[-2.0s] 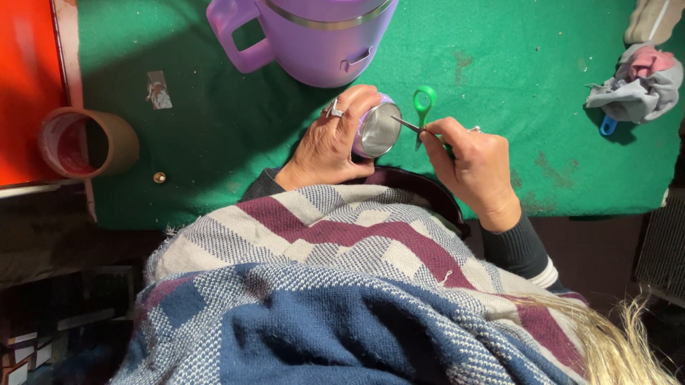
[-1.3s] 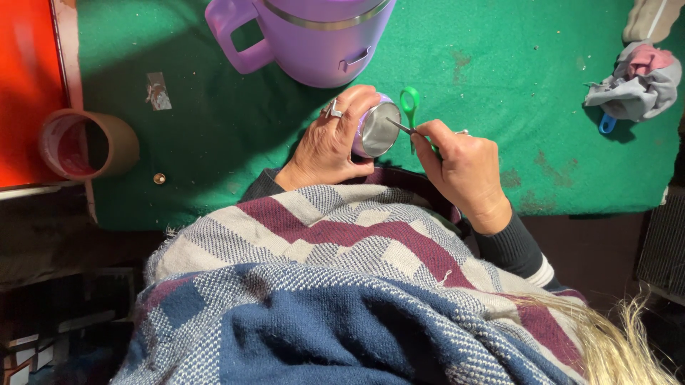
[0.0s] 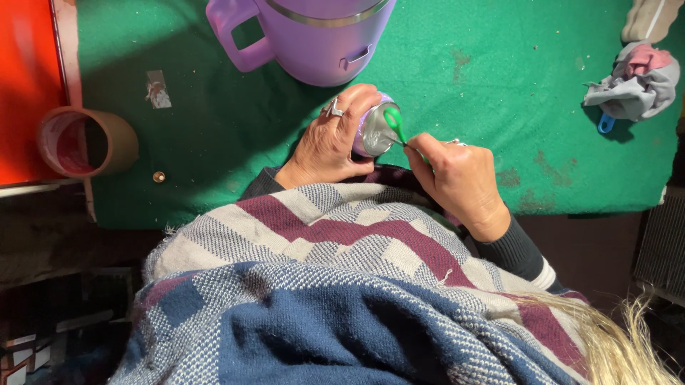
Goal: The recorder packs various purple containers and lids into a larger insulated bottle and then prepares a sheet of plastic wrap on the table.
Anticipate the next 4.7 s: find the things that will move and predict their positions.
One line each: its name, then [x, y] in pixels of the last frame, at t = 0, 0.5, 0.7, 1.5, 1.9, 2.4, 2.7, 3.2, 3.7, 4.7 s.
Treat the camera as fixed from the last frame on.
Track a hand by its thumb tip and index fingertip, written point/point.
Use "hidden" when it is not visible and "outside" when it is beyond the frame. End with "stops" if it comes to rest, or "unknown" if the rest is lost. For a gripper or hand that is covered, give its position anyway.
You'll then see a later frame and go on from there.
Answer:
small purple steel-lined cup: [375, 127] [375, 128] [375, 128] [377, 128] [377, 133] [379, 136] [381, 142] [379, 142] [381, 134] [381, 130]
green-handled scissors: [404, 140] [412, 136] [412, 134] [439, 111] stops
left hand: [373, 164]/[377, 96] [373, 164]/[378, 97] [374, 165]/[378, 97] [381, 164]/[368, 94] [378, 171]/[376, 101] [372, 171]/[381, 103] [374, 177]/[389, 105] [373, 176]/[389, 106] [375, 156]/[376, 94] [379, 140]/[371, 104]
right hand: [407, 151]/[419, 154] [416, 145]/[426, 146] [417, 144]/[424, 144] [391, 166]/[387, 137] [395, 163]/[386, 155] [395, 169]/[394, 138] [391, 131]/[395, 111] [394, 118]/[402, 119] [394, 117]/[404, 111] [394, 109]/[405, 108]

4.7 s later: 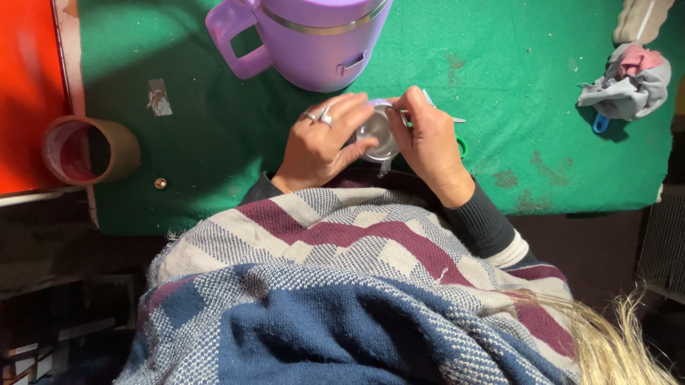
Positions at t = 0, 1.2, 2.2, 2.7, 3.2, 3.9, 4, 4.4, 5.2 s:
small purple steel-lined cup: [378, 132] [378, 126] [385, 130] [382, 125] [399, 98] [381, 100] [381, 102] [394, 123] [373, 120]
clear plastic wrap piece: hidden hidden hidden hidden [399, 110] [381, 112] [381, 114] [399, 131] [375, 123]
left hand: [376, 142]/[366, 106] [380, 167]/[370, 154] [384, 167]/[380, 146] [381, 153]/[374, 142] [354, 97]/[369, 94] [338, 99]/[352, 93] [335, 97]/[355, 91] [354, 121]/[356, 104] [334, 103]/[369, 106]
right hand: [390, 111]/[400, 109] [386, 147]/[381, 140] [424, 109]/[445, 105] [407, 155]/[439, 94] [398, 152]/[432, 61] [445, 123]/[441, 124] [413, 141]/[429, 102] [378, 168]/[409, 82] [400, 155]/[410, 117]

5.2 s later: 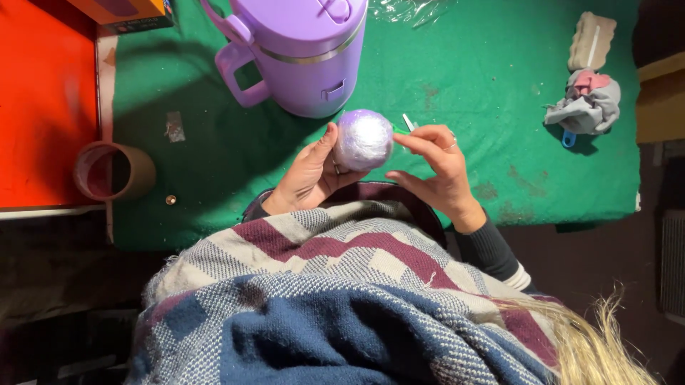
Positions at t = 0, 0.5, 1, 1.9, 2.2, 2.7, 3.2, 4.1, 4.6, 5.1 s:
small purple steel-lined cup: [364, 140] [347, 152] [356, 159] [364, 142] [363, 140] [368, 148] [358, 146] [363, 187] [354, 169] [360, 169]
green-handled scissors: [410, 126] [422, 125] [435, 121] stops
clear plastic wrap piece: [366, 142] [348, 159] [355, 168] [364, 146] [367, 144] [372, 148] [371, 148] [405, 141] [383, 103] [400, 112]
left hand: [327, 125]/[360, 127] [321, 127]/[351, 132] [335, 140]/[336, 151] [335, 133]/[358, 133] [353, 149]/[360, 132] [359, 164]/[363, 139] [364, 171]/[353, 128] [350, 197]/[370, 169] [326, 167]/[368, 145] [336, 155]/[370, 162]
right hand: [390, 171]/[397, 136] [416, 145]/[421, 115] [409, 153]/[412, 129] [374, 171]/[380, 153] [385, 159]/[383, 150] [395, 155]/[401, 148] [384, 159]/[388, 136] [448, 86]/[460, 90] [440, 143]/[412, 133] [406, 144]/[400, 149]

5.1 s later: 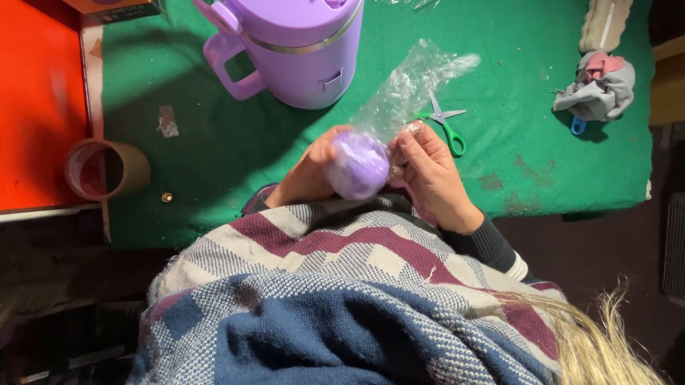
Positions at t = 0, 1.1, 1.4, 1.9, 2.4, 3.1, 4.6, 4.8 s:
small purple steel-lined cup: [358, 165] [355, 147] [351, 144] [347, 145] [350, 146] [356, 150] [366, 163] [369, 172]
clear plastic wrap piece: [398, 105] [384, 117] [381, 119] [352, 118] [352, 118] [393, 140] [410, 103] [418, 125]
left hand: [332, 151]/[368, 157] [361, 165]/[349, 115] [368, 174]/[335, 112] [342, 164]/[342, 112] [350, 165]/[340, 115] [376, 185]/[341, 117] [355, 170]/[368, 133] [371, 198]/[375, 137]
right hand: [406, 138]/[399, 143] [419, 133]/[413, 135] [387, 162]/[388, 162] [405, 143]/[401, 148] [414, 147]/[411, 149] [403, 150]/[427, 95] [427, 121]/[474, 76] [424, 140]/[429, 78]

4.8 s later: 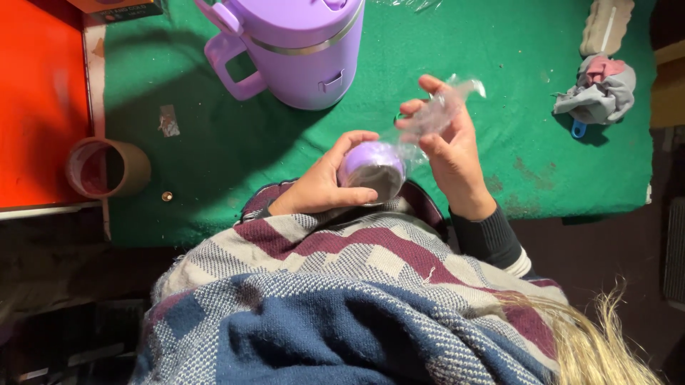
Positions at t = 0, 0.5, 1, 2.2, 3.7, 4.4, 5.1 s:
small purple steel-lined cup: [371, 173] [376, 182] [384, 185] [365, 175] [371, 188] [371, 173] [371, 162]
clear plastic wrap piece: [422, 126] [420, 154] [394, 151] [384, 161] [384, 177] [384, 165] [381, 156]
left hand: [373, 199]/[377, 138] [382, 204]/[386, 153] [385, 207]/[389, 154] [365, 206]/[370, 139] [365, 228]/[371, 122] [371, 216]/[375, 133] [379, 195]/[364, 124]
right hand: [427, 141]/[432, 80] [433, 114]/[435, 122] [387, 124]/[392, 131] [391, 130]/[394, 136] [368, 226]/[357, 149] [377, 214]/[366, 124] [374, 179]/[374, 115]

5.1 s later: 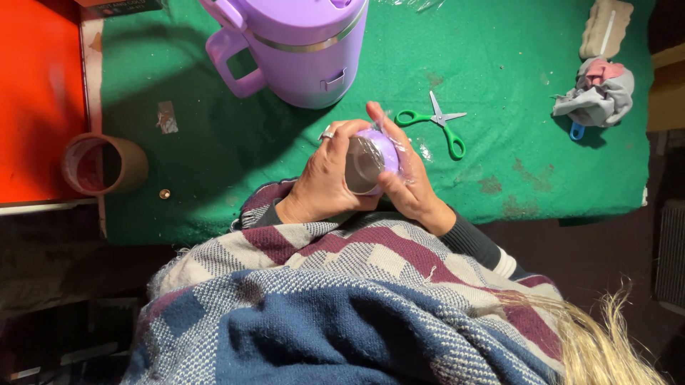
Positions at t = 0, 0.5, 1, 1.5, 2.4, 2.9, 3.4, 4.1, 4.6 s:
small purple steel-lined cup: [371, 161] [373, 180] [377, 193] [364, 157] [373, 163] [370, 164] [366, 156] [372, 147] [369, 154]
clear plastic wrap piece: [382, 155] [379, 171] [379, 191] [368, 148] [379, 149] [375, 149] [366, 161] stops
left hand: [379, 194]/[366, 123] [379, 212]/[375, 138] [379, 215]/[379, 159] [378, 192]/[355, 117] [381, 194]/[369, 126] [373, 190]/[367, 126] [380, 189]/[358, 126] [365, 172]/[356, 118] [371, 206]/[352, 111]
right hand: [375, 179]/[375, 114] [403, 158]/[372, 107] [368, 140]/[356, 99] [376, 198]/[383, 129] [384, 150]/[387, 131] [378, 142]/[385, 137] [374, 140]/[379, 130] [381, 176]/[382, 114] [394, 156]/[369, 126]

